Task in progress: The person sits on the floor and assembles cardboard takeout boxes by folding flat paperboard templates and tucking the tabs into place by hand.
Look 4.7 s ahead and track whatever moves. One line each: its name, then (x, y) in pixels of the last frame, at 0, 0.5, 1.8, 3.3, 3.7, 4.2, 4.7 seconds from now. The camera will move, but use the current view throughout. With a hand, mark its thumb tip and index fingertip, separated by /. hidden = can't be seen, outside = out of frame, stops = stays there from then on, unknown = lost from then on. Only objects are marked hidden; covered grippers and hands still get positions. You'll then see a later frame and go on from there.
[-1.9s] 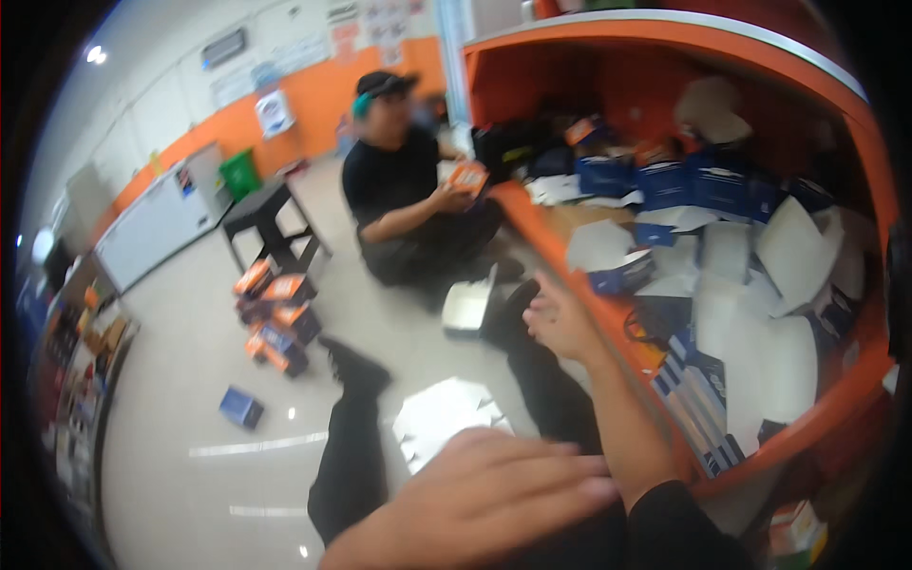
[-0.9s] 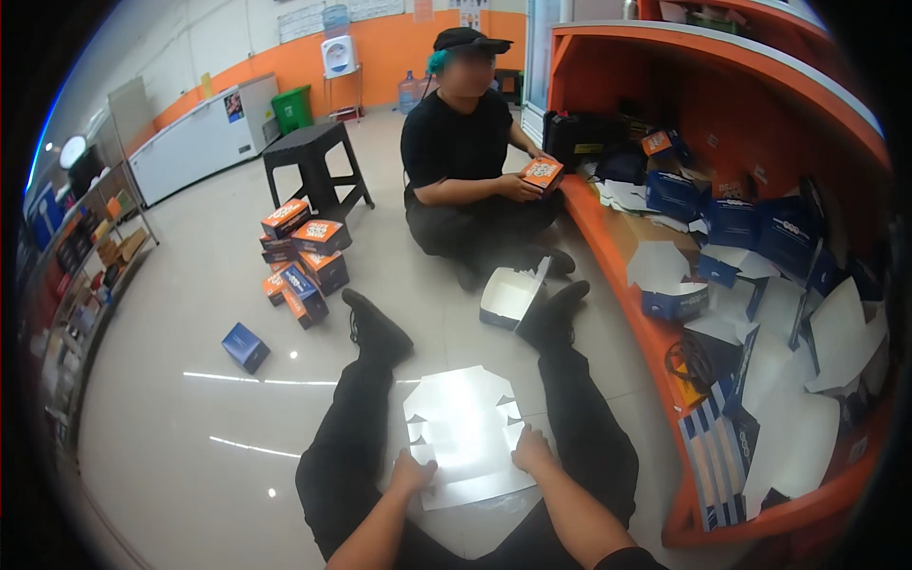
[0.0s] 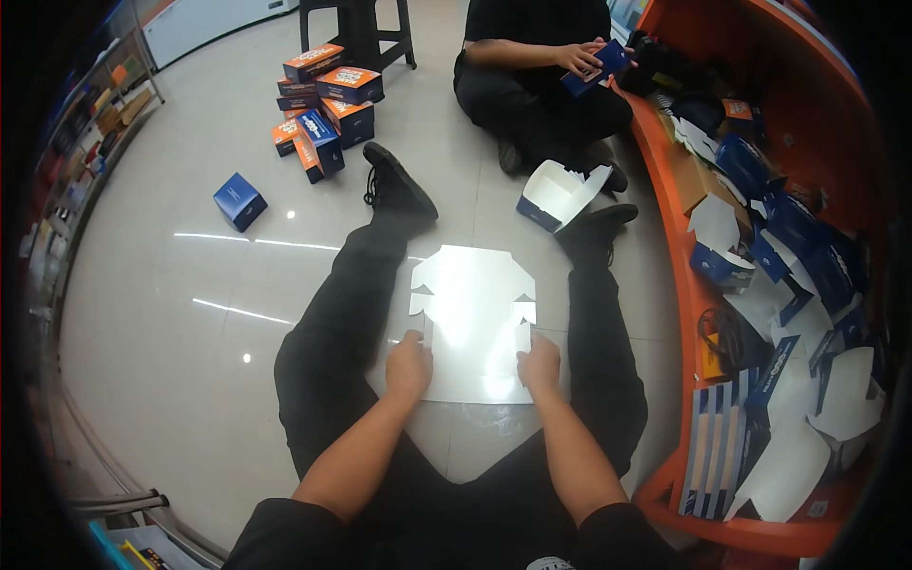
blue and white takeout box template: (473, 325) (473, 319) (452, 305) (391, 306) (380, 302) (401, 305) (453, 317)
left hand: (427, 346)/(421, 336) (432, 342)/(423, 331) (521, 317)/(516, 309) (498, 375)/(511, 344) (494, 378)/(508, 348) (499, 370)/(505, 334) (468, 328)/(463, 296)
right hand: (522, 350)/(528, 339) (529, 335)/(537, 329) (520, 359)/(529, 310) (504, 416)/(516, 385) (509, 417)/(521, 384) (507, 405)/(517, 374) (657, 308)/(678, 283)

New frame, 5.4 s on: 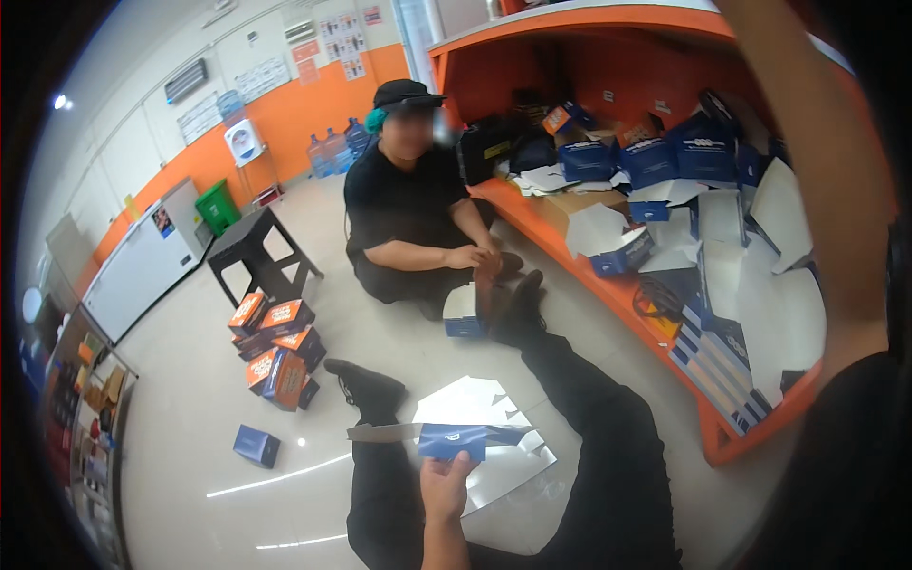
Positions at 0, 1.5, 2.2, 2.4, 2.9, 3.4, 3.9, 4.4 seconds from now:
blue and white takeout box template: (445, 440) (475, 503) (505, 494) (508, 523) (511, 529) (524, 514) (511, 494) (516, 492)
left hand: (464, 449)/(451, 430) (504, 530)/(490, 512) (527, 564)/(535, 537) (517, 542)/(520, 538) (529, 537)/(532, 528) (534, 535)/(531, 513) (510, 528)/(503, 518) (520, 541)/(512, 522)
right hand: outside (531, 545)/(521, 519) (557, 436)/(541, 442) (551, 491)/(544, 458) (547, 533)/(539, 521) (551, 532)/(549, 525) (556, 521)/(558, 513) (531, 538)/(521, 518)

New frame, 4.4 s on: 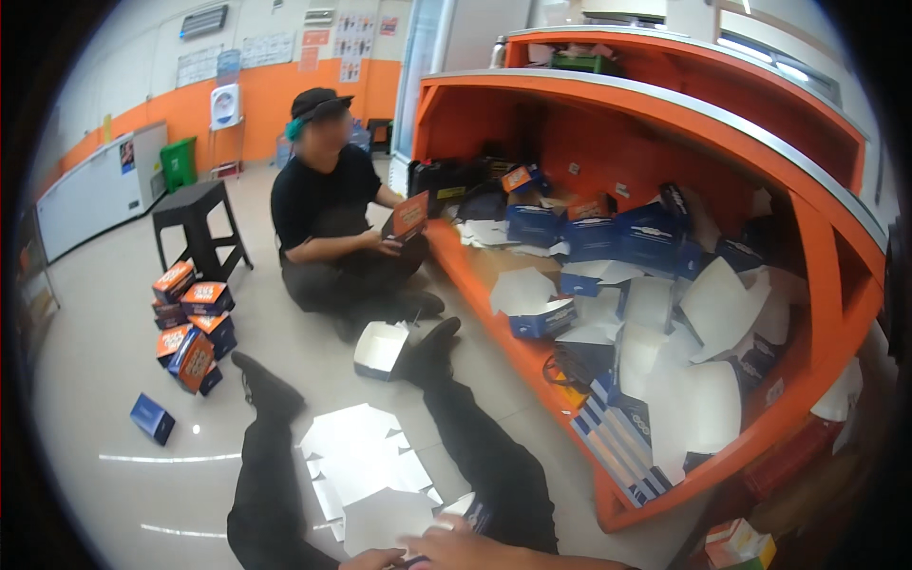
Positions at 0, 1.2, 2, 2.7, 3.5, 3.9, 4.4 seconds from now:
blue and white takeout box template: (406, 524) (403, 518) (372, 509) (331, 472) (354, 480) (363, 530) (381, 518)
left hand: outside/(399, 552) outside/(400, 556) (345, 538)/(320, 512) (315, 526)/(304, 495) (313, 512)/(328, 502) (355, 552)/(292, 482) (330, 513)/(315, 476)
right hand: outside/(409, 550) outside (461, 499)/(463, 470) (400, 433)/(400, 414) (403, 479)/(396, 460) (397, 527)/(386, 521) (394, 509)/(385, 472)

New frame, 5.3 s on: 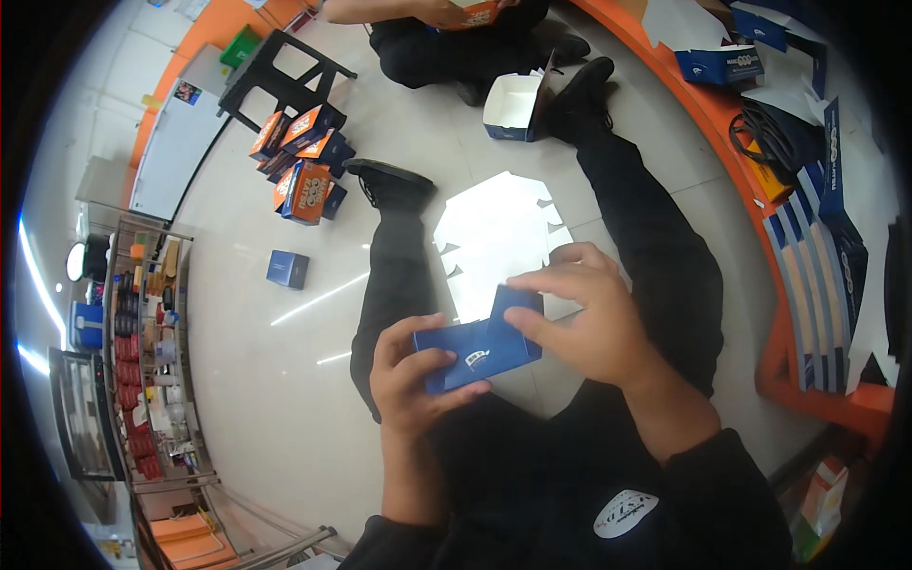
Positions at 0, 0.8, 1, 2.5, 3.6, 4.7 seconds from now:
blue and white takeout box template: (477, 346) (475, 329) (471, 321) hidden hidden hidden
blue and white takeout box template: (499, 242) (499, 242) (499, 242) (500, 257) (433, 282) (415, 278)
left hand: (488, 383)/(445, 350) (480, 367)/(466, 342) (477, 368)/(463, 347) (493, 297)/(472, 281) (466, 281)/(473, 266) (479, 298)/(476, 264)
right hand: (516, 316)/(514, 280) (509, 317)/(501, 290) (493, 334)/(485, 330) (583, 263)/(590, 249) (562, 312)/(553, 280) (508, 322)/(489, 311)

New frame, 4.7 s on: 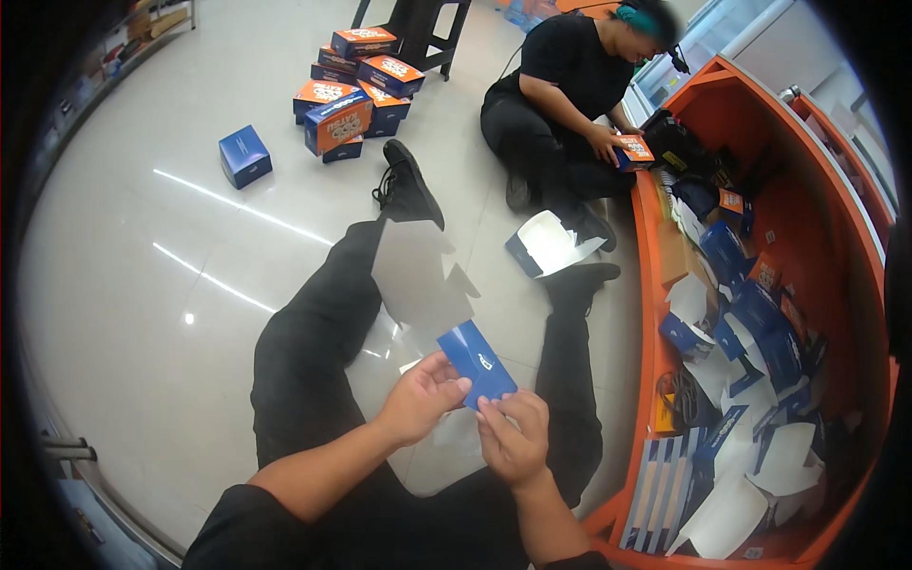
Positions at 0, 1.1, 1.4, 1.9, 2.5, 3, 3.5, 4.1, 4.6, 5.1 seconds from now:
blue and white takeout box template: (453, 335) (469, 354) (477, 354) (485, 415) (483, 424) (467, 422) (489, 416) (487, 403) (493, 380) (483, 370)
left hand: (464, 379)/(470, 348) (470, 399)/(472, 370) (473, 397)/(477, 369) (470, 431)/(475, 419) (480, 439)/(481, 435) (478, 443)/(480, 437) (471, 448)/(482, 416) (464, 419)/(472, 402) (444, 388)/(450, 374) (453, 395)/(456, 378)
right hand: (478, 414)/(479, 400) (484, 420)/(487, 408) (487, 409)/(495, 390) (576, 392)/(556, 375) (507, 437)/(519, 428) (499, 448)/(507, 444) (524, 438)/(535, 421) (495, 430)/(495, 419) (523, 406)/(524, 395) (490, 411)/(486, 401)

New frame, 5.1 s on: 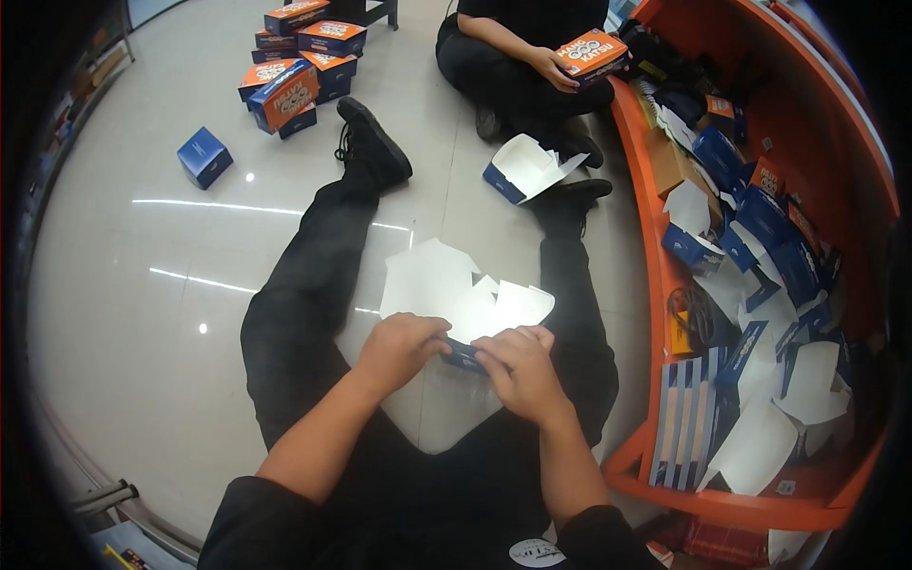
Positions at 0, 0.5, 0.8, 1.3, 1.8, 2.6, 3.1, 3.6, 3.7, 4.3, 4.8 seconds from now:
blue and white takeout box template: (463, 311) (473, 321) (485, 303) (475, 266) (490, 291) (443, 316) (449, 321) (451, 320) (461, 324) (482, 334) (455, 337)
open blue and orange takeout box: (752, 356) (752, 356) (752, 356) (752, 356) (752, 356) (752, 356) (752, 356) (752, 356) (752, 356) (752, 356) (773, 324)
left hand: (445, 342)/(444, 324) (459, 361)/(464, 334) (452, 344)/(443, 295) (441, 306)/(418, 261) (438, 316)/(409, 251) (430, 353)/(437, 326) (436, 357)/(439, 328) (440, 361)/(454, 323) (453, 374)/(469, 313) (456, 376)/(470, 375) (457, 385)/(453, 372)
right hand: (485, 353)/(479, 343) (475, 353)/(470, 340) (540, 297)/(554, 273) (558, 292)/(554, 289) (550, 293)/(534, 286) (469, 316)/(469, 303) (472, 337)/(475, 317) (458, 364)/(468, 315) (487, 360)/(485, 314) (688, 381)/(705, 371) (751, 350)/(756, 351)

